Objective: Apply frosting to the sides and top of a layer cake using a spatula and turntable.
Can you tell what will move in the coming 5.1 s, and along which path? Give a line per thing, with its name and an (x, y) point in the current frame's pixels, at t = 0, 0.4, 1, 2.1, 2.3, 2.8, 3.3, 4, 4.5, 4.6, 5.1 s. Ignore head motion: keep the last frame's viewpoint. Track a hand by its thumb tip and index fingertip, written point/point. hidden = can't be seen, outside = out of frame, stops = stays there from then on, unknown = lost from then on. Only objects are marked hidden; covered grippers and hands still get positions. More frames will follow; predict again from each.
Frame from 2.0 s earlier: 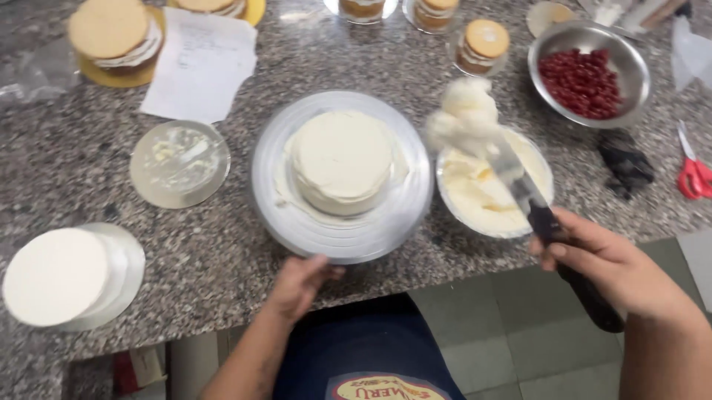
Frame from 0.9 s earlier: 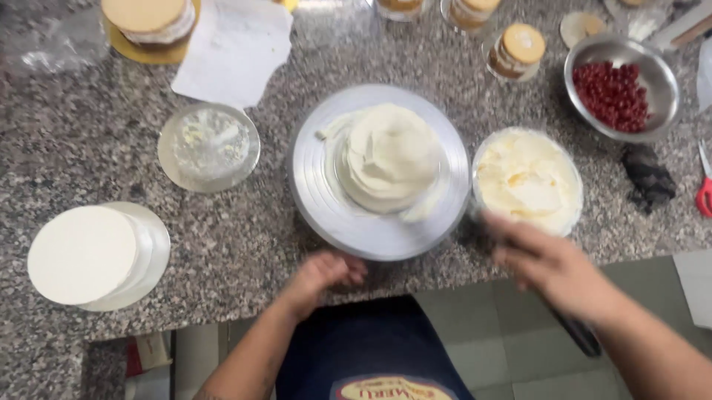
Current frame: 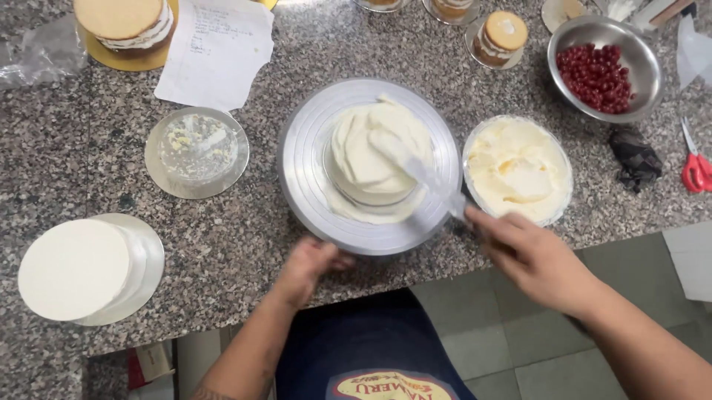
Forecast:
metal icing spatula with black handle: (465, 211) (475, 199) (458, 220) (465, 216) (464, 218) (451, 271) (550, 286) (520, 313) (494, 275) (499, 269) (519, 269)
round metal turntable with white frosted cake: (369, 168) (367, 164) (367, 163) (370, 160) (370, 162) (373, 169) (358, 168) (357, 165) (358, 170) (359, 168) (353, 172)
left hand: (341, 254)/(352, 246) (338, 263)/(349, 249) (345, 275)/(360, 257) (335, 239)/(337, 233) (273, 201)/(287, 198) (384, 270)/(377, 239) (367, 273)/(365, 257) (366, 268)/(364, 251) (362, 268)/(365, 256) (356, 267)/(364, 258) (260, 153)/(282, 148)
right hand: (491, 246)/(468, 204) (496, 249)/(476, 207) (491, 253)/(471, 211) (486, 258)/(464, 214) (485, 260)/(465, 217) (478, 299)/(455, 257) (540, 311)/(554, 285) (523, 318)/(517, 302) (500, 285)/(494, 275) (505, 281)/(497, 272) (521, 279)/(517, 260)

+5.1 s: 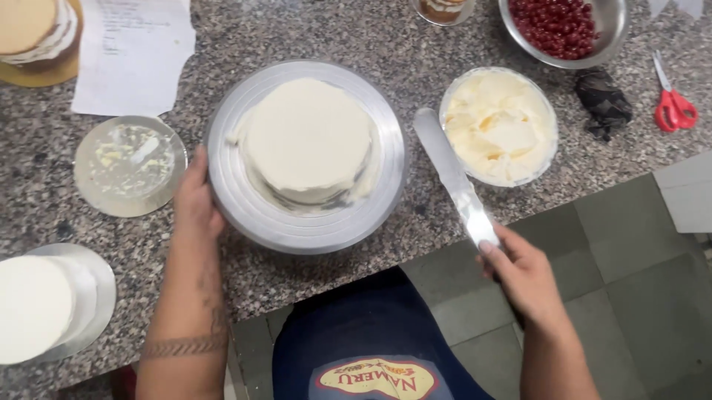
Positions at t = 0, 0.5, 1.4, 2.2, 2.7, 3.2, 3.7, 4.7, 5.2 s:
metal icing spatula with black handle: (483, 236) (446, 195) (525, 214) (513, 243) (499, 232) (435, 216) (383, 245) (364, 253) (450, 196)
round metal turntable with white frosted cake: (306, 157) (305, 152) (292, 154) (315, 151) (310, 149) (297, 146) stops
left hand: (192, 153)/(220, 143) (281, 251)/(295, 254) (267, 237)/(271, 217) (208, 161)/(225, 151) (354, 283)/(363, 275) (411, 313)/(430, 302) (385, 307)/(399, 290) (383, 322)/(371, 294) (378, 295)/(390, 274)
right hand: (484, 245)/(481, 226) (453, 218)/(451, 181) (530, 239)/(535, 215) (514, 278)/(514, 258) (481, 264)/(483, 239) (437, 211)/(411, 184) (410, 223)/(357, 209) (383, 232)/(340, 220) (454, 211)/(431, 208)

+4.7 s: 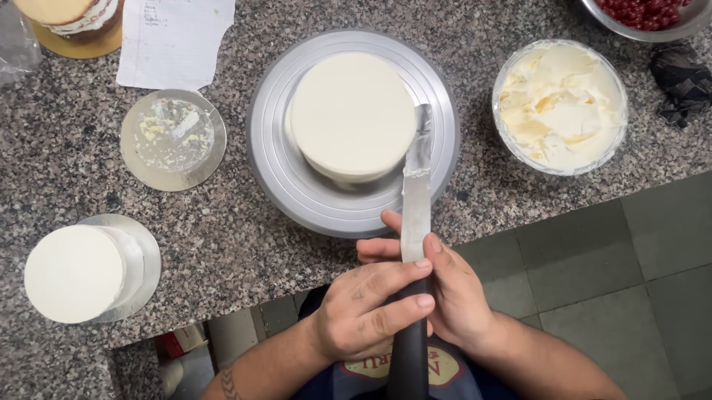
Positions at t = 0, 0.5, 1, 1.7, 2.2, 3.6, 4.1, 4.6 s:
metal icing spatula with black handle: (415, 253) (499, 198) (616, 288) (653, 229) (680, 125) (379, 163) (366, 153) (360, 155)
round metal turntable with white frosted cake: (353, 133) (353, 133) (340, 141) (343, 139) (345, 132) (346, 142) (342, 149) (341, 142)
left hand: (434, 327)/(428, 299) (420, 296)/(436, 275) (320, 245)/(326, 235) (296, 228)/(298, 216) (288, 209)/(291, 200) (309, 216)/(318, 213) (339, 238)/(342, 215) (324, 230)/(326, 210)
right hand: (435, 233)/(386, 216) (503, 213)/(477, 209) (610, 318)/(616, 289) (667, 239)/(654, 221) (693, 151)/(673, 142) (402, 175)/(350, 160) (368, 187)/(348, 161) (377, 165)/(342, 150)

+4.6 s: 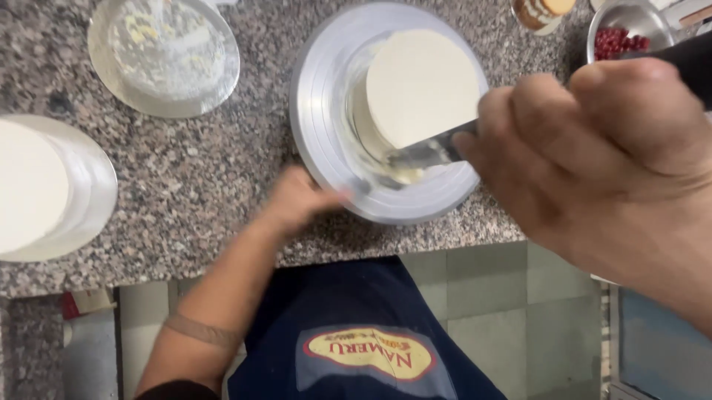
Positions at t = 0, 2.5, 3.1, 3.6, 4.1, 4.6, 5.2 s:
metal icing spatula with black handle: (512, 124) (581, 197) (566, 312) (503, 205) (490, 207) (600, 267) (544, 256)
round metal turntable with white frosted cake: (389, 113) hidden (341, 122) (363, 122) (357, 121) (352, 122) (359, 122)
right hand: (526, 139)/(494, 113) (590, 234)/(598, 203) (569, 340)/(574, 314) (506, 222)/(516, 192) (489, 225)/(493, 193) (587, 279)/(599, 263) (540, 291)/(549, 267)

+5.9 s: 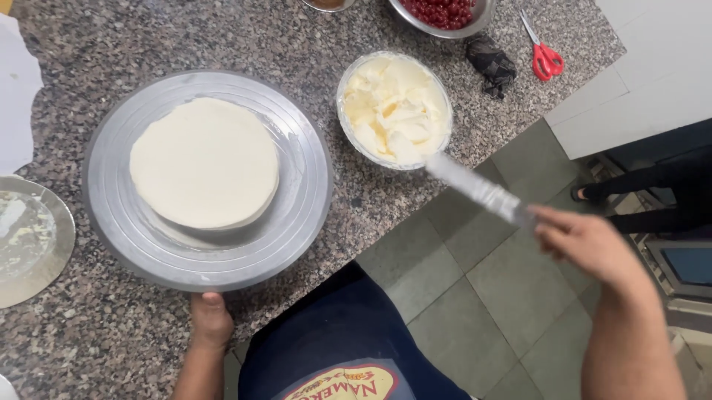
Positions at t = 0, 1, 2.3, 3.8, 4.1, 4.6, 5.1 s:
metal icing spatula with black handle: (523, 217) (315, 173) (326, 174) (420, 199) (435, 216) (429, 212) (345, 220)
round metal turntable with white frosted cake: (207, 181) (139, 196) (143, 188) (178, 191) (186, 182) (170, 185) (170, 185)
left hand: (216, 295)/(220, 259) (182, 278)/(195, 267) (62, 269)/(95, 256) (266, 255)/(269, 244) (167, 243)/(182, 232) (280, 284)/(294, 284) (341, 328)/(364, 317)
right hand: (534, 231)/(525, 211) (357, 211)/(329, 175) (365, 222)/(329, 182) (426, 232)/(425, 202) (444, 251)/(439, 228) (422, 244)/(422, 217) (354, 220)/(329, 195)

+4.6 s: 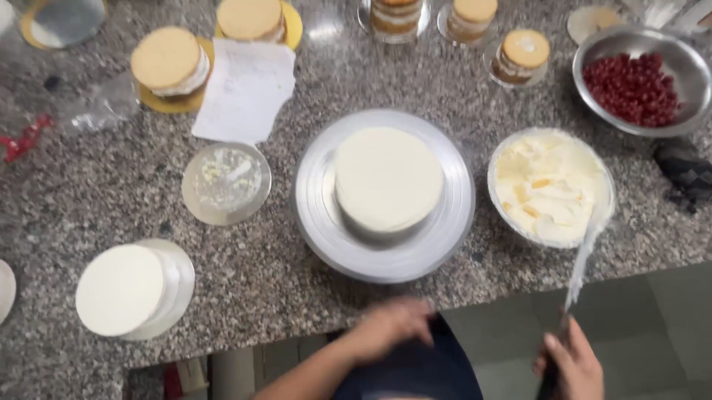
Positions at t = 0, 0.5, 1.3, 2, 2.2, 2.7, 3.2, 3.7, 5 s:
metal icing spatula with black handle: (567, 311) (502, 274) (443, 294) (433, 294) (441, 292) (556, 318) (599, 310) (612, 332) (536, 188)
left hand: (399, 305)/(409, 311) (469, 368)/(500, 370) (449, 352)/(458, 342) (449, 365)/(446, 340) (445, 352)/(454, 333) (371, 280)/(386, 292) (359, 273)/(366, 272) (350, 273)/(357, 267) (324, 243)/(332, 236)
right hand: (546, 341)/(556, 312) (506, 279)/(484, 247) (471, 287)/(430, 255) (461, 289)/(420, 259) (467, 284)/(428, 256) (558, 328)/(546, 331) (601, 332)/(606, 319) (623, 368)/(622, 323) (586, 228)/(555, 200)

